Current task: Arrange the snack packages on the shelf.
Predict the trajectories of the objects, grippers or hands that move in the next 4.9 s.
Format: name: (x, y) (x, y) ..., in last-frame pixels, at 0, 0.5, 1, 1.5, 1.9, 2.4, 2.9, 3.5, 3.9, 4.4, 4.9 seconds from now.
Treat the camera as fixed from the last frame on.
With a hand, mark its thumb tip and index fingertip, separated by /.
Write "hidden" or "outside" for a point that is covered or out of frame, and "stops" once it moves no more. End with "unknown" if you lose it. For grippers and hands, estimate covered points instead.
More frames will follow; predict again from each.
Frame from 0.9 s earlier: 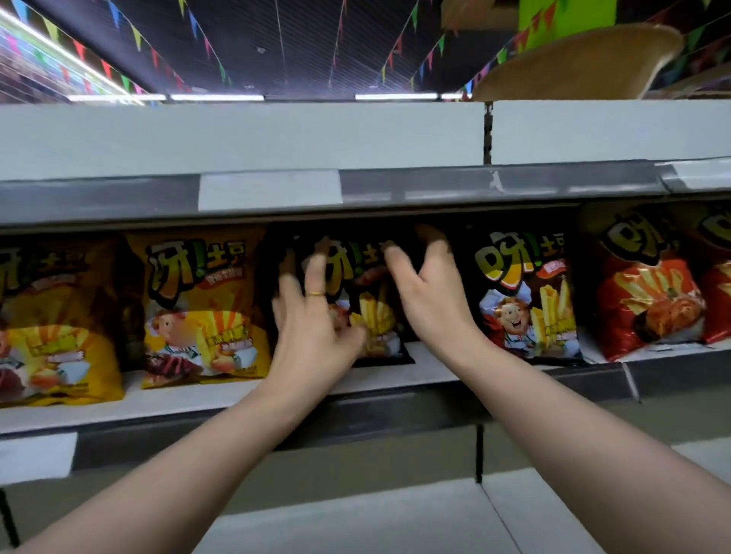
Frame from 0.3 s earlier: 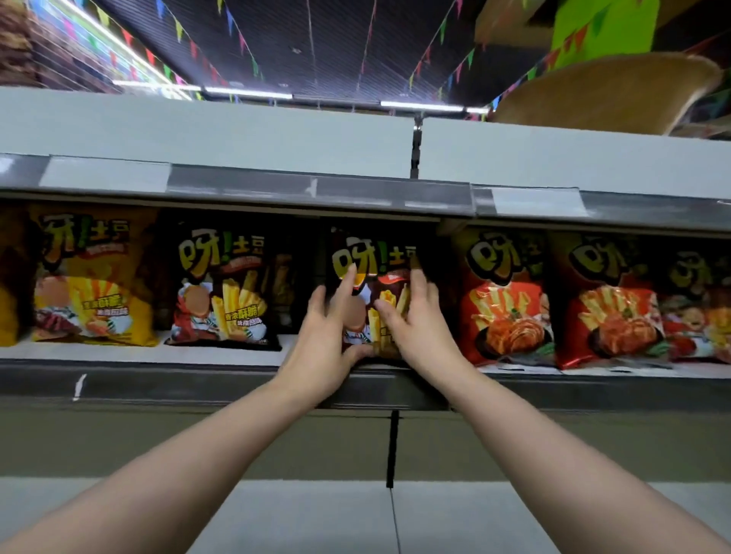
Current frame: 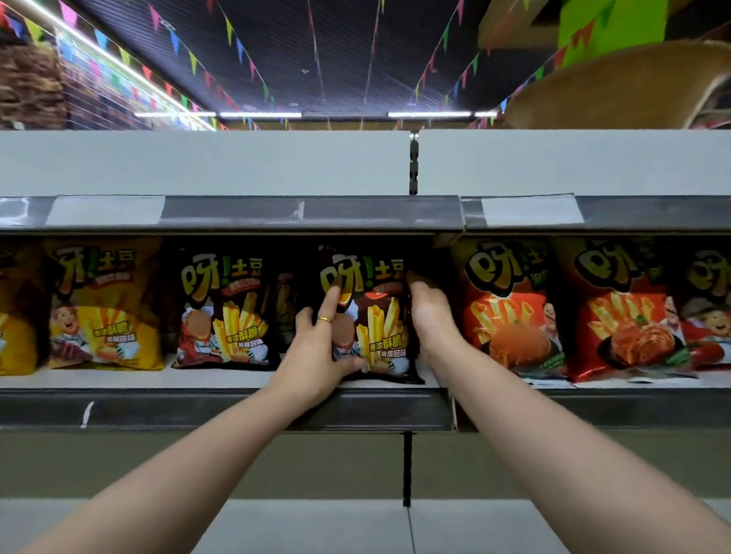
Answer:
black potato stick bag: (365, 311) (353, 311) (352, 312) (341, 313) stops
red and olive kimchi snack bag: (511, 306) (511, 306) (511, 306) (506, 305) (500, 307) (489, 305) (506, 309) (492, 310) stops
red and olive kimchi snack bag: (619, 306) (619, 306) (619, 306) (619, 306) (619, 306) (619, 306) (612, 306) (582, 304) (590, 306) (607, 306) (610, 306)
red tomato snack bag: (706, 308) (706, 308) (706, 308) (706, 308) (706, 308) (706, 308) (706, 308) (706, 308) (706, 308) (717, 309) (722, 305)
left hand: (367, 357)/(335, 278) (348, 352)/(318, 278) (359, 352)/(339, 259) (498, 358)/(481, 282) (491, 359)/(460, 283) (500, 357)/(458, 281) (583, 342)/(561, 258) (642, 366)/(592, 283) (642, 366)/(593, 279) (684, 310)/(637, 272) (666, 313)/(615, 271)
right hand: (405, 278)/(393, 293) (377, 267)/(361, 284) (405, 255)/(396, 266) (488, 301)/(502, 283) (478, 298)/(494, 285) (494, 285)/(501, 303) (608, 278)/(616, 244) (633, 312)/(627, 296) (640, 305)/(648, 286) (658, 312)/(663, 253) (660, 305)/(658, 253)

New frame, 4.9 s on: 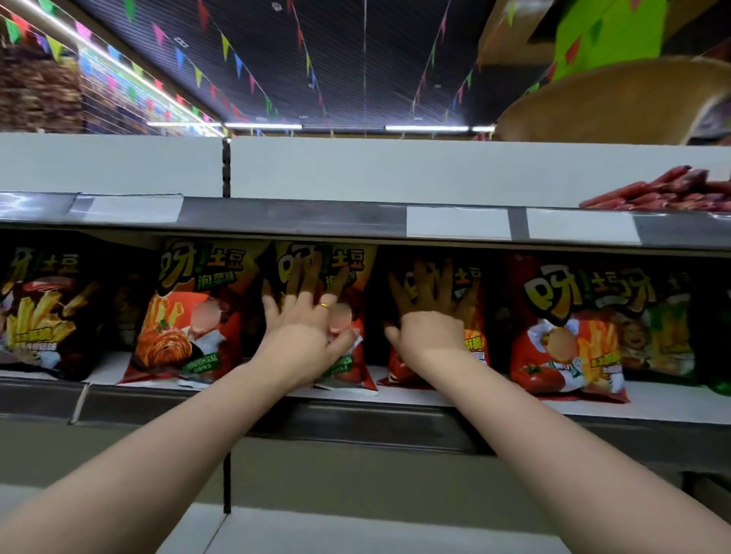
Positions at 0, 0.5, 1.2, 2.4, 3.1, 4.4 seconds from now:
red and olive kimchi snack bag: (322, 314) (307, 314) stops
left hand: (358, 324)/(335, 279) (458, 350)/(450, 285) (464, 346)/(442, 310) (473, 349)/(447, 299) (603, 344)/(574, 280) (720, 363)/(698, 312)
right hand: (382, 317)/(389, 263) (468, 323)/(475, 303) (519, 343)/(544, 323) (543, 327)/(559, 322) (595, 325)/(604, 272) outside

